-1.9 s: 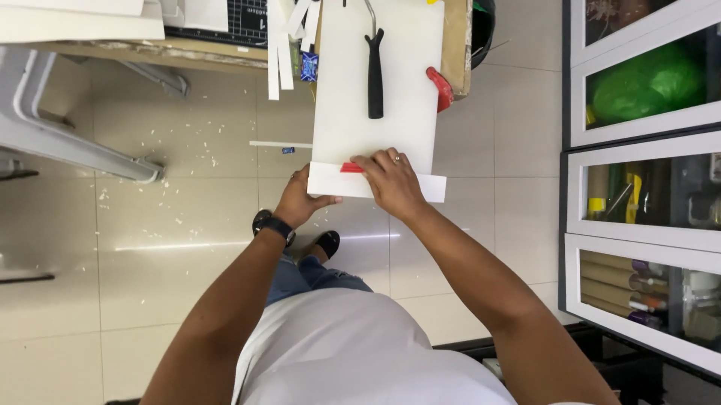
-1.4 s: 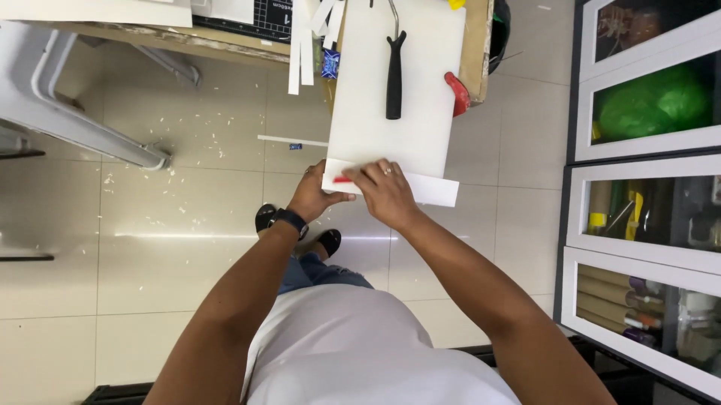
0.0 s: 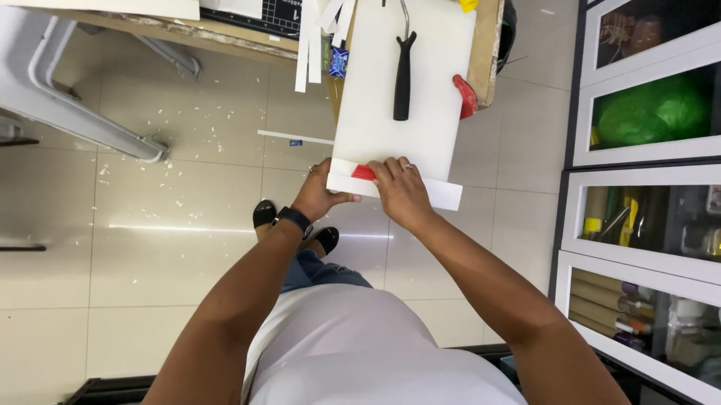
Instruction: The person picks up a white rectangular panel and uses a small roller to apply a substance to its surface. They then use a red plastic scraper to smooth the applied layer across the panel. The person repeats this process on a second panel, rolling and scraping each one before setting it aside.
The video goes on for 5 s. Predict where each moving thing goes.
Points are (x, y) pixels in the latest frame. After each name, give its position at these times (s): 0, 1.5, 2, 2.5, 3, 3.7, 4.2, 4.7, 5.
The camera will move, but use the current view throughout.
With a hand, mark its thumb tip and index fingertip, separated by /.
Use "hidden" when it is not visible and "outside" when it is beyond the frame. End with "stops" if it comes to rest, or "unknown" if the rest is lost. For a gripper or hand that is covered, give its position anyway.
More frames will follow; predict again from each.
white folded cardboard panel: (394, 186) (382, 190) (376, 185) (370, 187) (375, 180) (380, 185) stops
red plastic scraper: (365, 172) (399, 182) (367, 174) (417, 191) (456, 174) (440, 184) (410, 184) (373, 165) (458, 203)
left hand: (361, 201)/(344, 166) (340, 197)/(332, 176) (332, 194)/(319, 176) (334, 196)/(325, 176) (340, 201)/(320, 158) (385, 200)/(389, 189) (379, 198)/(380, 180) (367, 197)/(362, 150) (330, 195)/(296, 139)
right hand: (377, 181)/(371, 169) (399, 206)/(410, 189) (385, 204)/(389, 173) (419, 208)/(423, 183) (455, 196)/(456, 174) (449, 191)/(443, 181) (421, 189)/(413, 177) (381, 181)/(379, 161) (450, 218)/(465, 200)

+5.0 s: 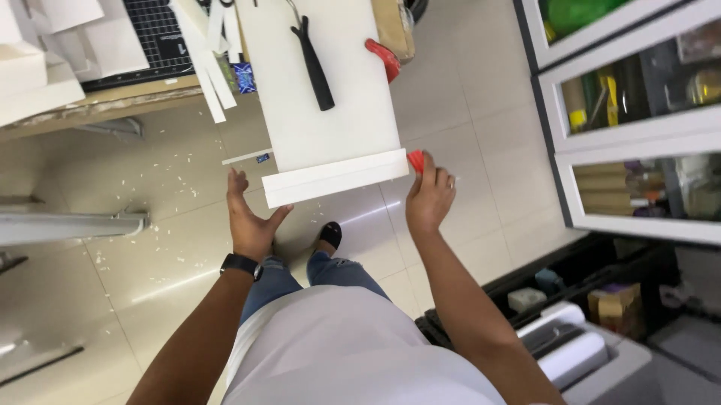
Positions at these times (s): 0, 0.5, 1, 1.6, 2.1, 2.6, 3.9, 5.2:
white folded cardboard panel: (335, 178) (331, 183) (332, 173) (341, 173) (349, 170) (348, 172) (347, 168) (348, 174)
red plastic scraper: (416, 161) (400, 174) (383, 163) (357, 172) (289, 185) (324, 181) (369, 165) (331, 124)
left hand: (290, 206)/(232, 170) (299, 203)/(280, 190) (296, 204)/(275, 193) (311, 200)/(287, 190) (310, 203)/(291, 182) (309, 200)/(292, 182) (304, 197)/(290, 177) (309, 207)/(303, 189)
right hand: (415, 177)/(420, 155) (403, 185)/(407, 168) (389, 180)/(388, 164) (362, 190)/(366, 170) (310, 204)/(312, 179) (315, 199)/(332, 178) (373, 187)/(376, 163) (345, 133)/(337, 106)

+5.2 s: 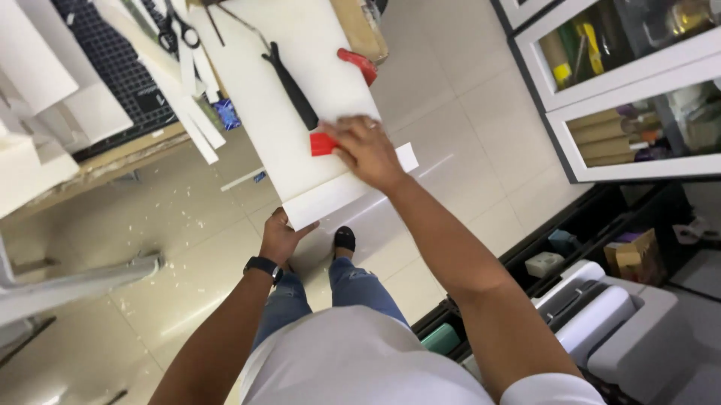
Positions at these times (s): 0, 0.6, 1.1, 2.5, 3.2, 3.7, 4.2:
white folded cardboard panel: (349, 188) (353, 191) (281, 236) (337, 191) (344, 190) stops
red plastic scraper: (324, 144) (338, 135) stops
small yellow-handled roller: hidden (319, 3) (319, 3) outside outside outside outside
left hand: (317, 226)/(308, 209) (286, 287)/(268, 251) (282, 290)/(291, 288) (354, 175)/(340, 191) (360, 174)/(350, 185) (358, 172)/(343, 181) (359, 175)/(336, 176)
right hand: (340, 150)/(327, 126) (456, 187)/(453, 179) (361, 228)/(343, 222) outside outside outside outside

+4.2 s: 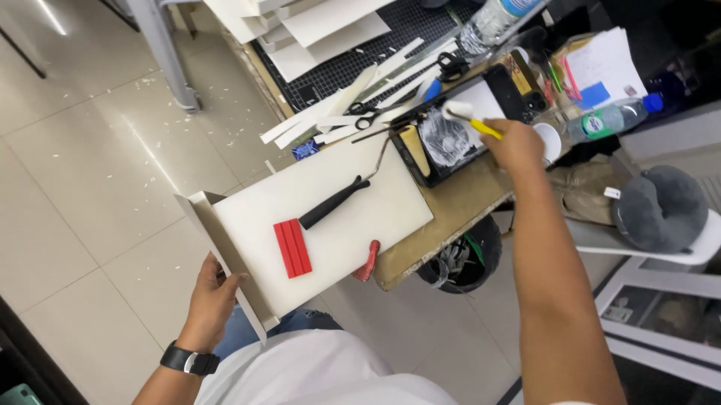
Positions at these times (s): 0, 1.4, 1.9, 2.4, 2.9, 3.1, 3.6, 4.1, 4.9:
white folded cardboard panel: (229, 262) (210, 275) (214, 272) (213, 271) (209, 272) (209, 272) (215, 271) (217, 273) (210, 273)
small yellow-handled roller: (478, 125) (209, 340) (172, 392) outside (112, 370) (87, 326) (65, 291) (79, 270) (59, 282)
left hand: (241, 275)/(240, 252) (214, 271)/(216, 266) (215, 270)/(215, 269) (214, 270)/(216, 269) stops
right hand: (482, 139)/(485, 125) (312, 331)/(302, 313) (278, 381)/(268, 359) outside/(281, 390) (246, 346)/(240, 321) (226, 305)/(222, 279) (210, 276)/(203, 249) (215, 258)/(209, 232) (207, 274)/(201, 250)

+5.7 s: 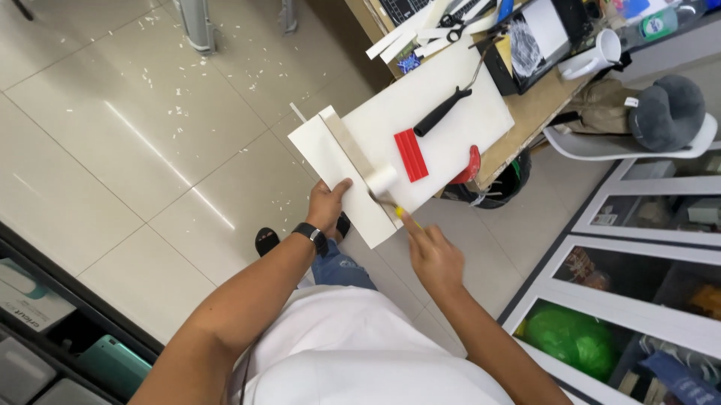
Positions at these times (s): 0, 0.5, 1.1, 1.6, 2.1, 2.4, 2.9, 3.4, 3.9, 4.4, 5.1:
white folded cardboard panel: (345, 175) (346, 179) (364, 163) (370, 148) (370, 170) (380, 166) (374, 155) (371, 162) (376, 158) (371, 157) (371, 147)
red plastic scraper: (410, 154) (410, 154) (410, 154) (417, 140) (343, 199) (362, 180) (365, 193) (392, 199) (388, 178) (409, 215) (376, 169)
small yellow-handled roller: (400, 211) (450, 249) (541, 56) (566, 22) (566, 22) (566, 22) (566, 22) (566, 22) hidden hidden hidden
left hand: (349, 178)/(346, 177) (350, 181)/(344, 180) (385, 187)/(369, 171) (378, 175)/(399, 164) (376, 179)/(380, 171) (379, 175)/(382, 168) (358, 174)/(386, 172) (350, 163)/(386, 169) (353, 161)/(387, 165) (348, 156)/(387, 158) (328, 122)/(350, 77)
right hand: (412, 237)/(403, 217) (451, 277)/(444, 262) (523, 84)/(539, 75) (406, 150)/(423, 145) (358, 181)/(349, 189) (382, 170)/(355, 177) (393, 182)/(354, 187) (375, 213)/(404, 206) (376, 206)/(400, 188) (390, 224)/(416, 218) (360, 186)/(382, 178)

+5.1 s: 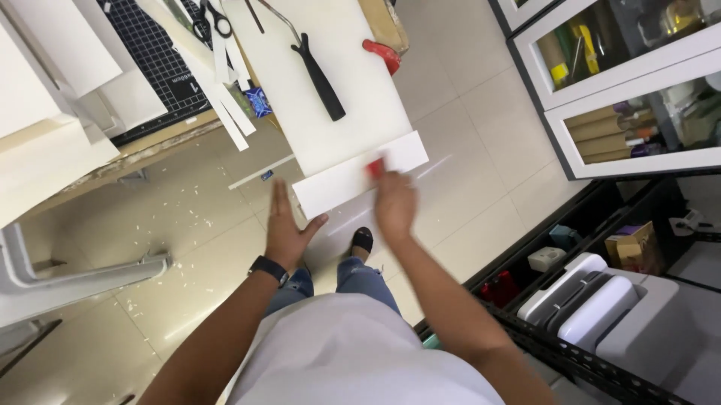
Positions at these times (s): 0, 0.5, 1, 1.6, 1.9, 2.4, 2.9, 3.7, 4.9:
white folded cardboard panel: (359, 174) (374, 168) (375, 164) (376, 167) (374, 167) (374, 170) (374, 167) (358, 173) (361, 176)
red plastic scraper: (375, 169) (390, 166) (314, 199) (310, 200) (308, 211) (378, 169) (441, 142) (411, 150) (442, 150)
left hand: (330, 213)/(279, 175) (344, 204)/(311, 181) (337, 210)/(312, 181) (339, 207)/(312, 180) (337, 209)/(313, 183) (346, 207)/(320, 188) (343, 208)/(325, 201) (328, 209)/(307, 197) (342, 208)/(317, 198)
right hand: (384, 186)/(384, 163) (386, 181)/(390, 157) (334, 204)/(325, 179) (332, 202)/(315, 192) (328, 207)/(323, 209) (390, 182)/(387, 158) (436, 161)/(440, 145) (413, 168)/(409, 151) (433, 152)/(426, 134)

